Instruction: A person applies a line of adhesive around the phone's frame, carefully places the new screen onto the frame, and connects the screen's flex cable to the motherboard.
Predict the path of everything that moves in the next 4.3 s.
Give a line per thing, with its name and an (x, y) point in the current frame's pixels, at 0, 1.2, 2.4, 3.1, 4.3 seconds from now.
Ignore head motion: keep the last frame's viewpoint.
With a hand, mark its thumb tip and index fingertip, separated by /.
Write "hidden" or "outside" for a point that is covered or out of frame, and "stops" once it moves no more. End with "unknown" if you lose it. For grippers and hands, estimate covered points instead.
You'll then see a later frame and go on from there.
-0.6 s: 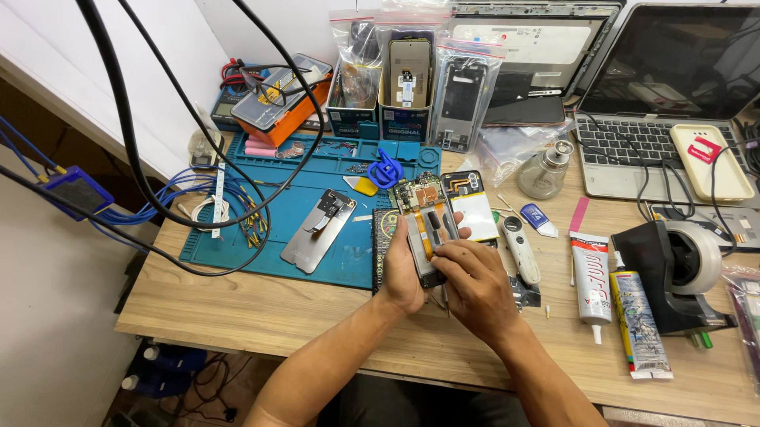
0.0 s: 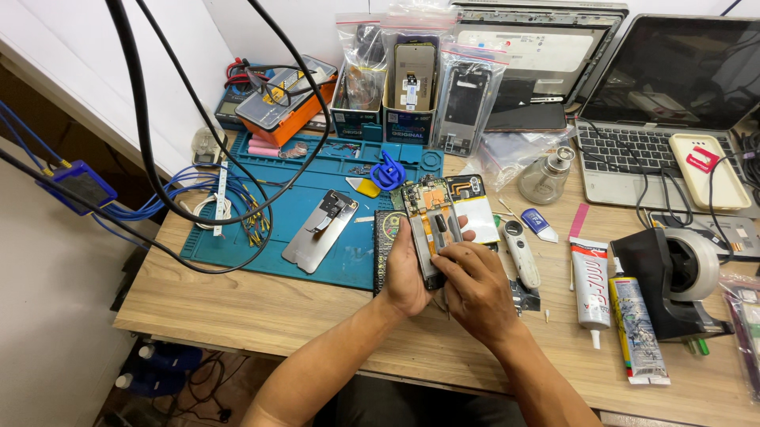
opened phone frame with exposed motherboard: (432, 231) (449, 240) (434, 231) (450, 227) (438, 225)
left hand: (402, 225)/(454, 221) (423, 242)/(475, 238) (405, 226)/(452, 218) (444, 262)/(445, 222) (434, 231)/(437, 220)
right hand: (451, 273)/(432, 265) (458, 268)/(443, 240) (448, 274)/(427, 252) (463, 271)/(443, 247) (446, 265)/(457, 247)

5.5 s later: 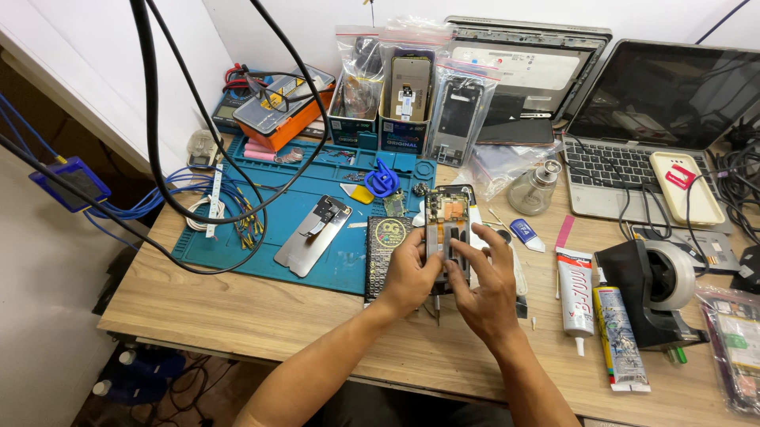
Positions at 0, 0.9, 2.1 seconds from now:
opened phone frame with exposed motherboard: (448, 241) (458, 250) (430, 235)
left hand: (448, 256)/(451, 241) (458, 267)/(460, 248) (428, 234)/(428, 233)
right hand: (451, 267)/(455, 248) (468, 259)/(469, 240) (444, 272)/(453, 252)

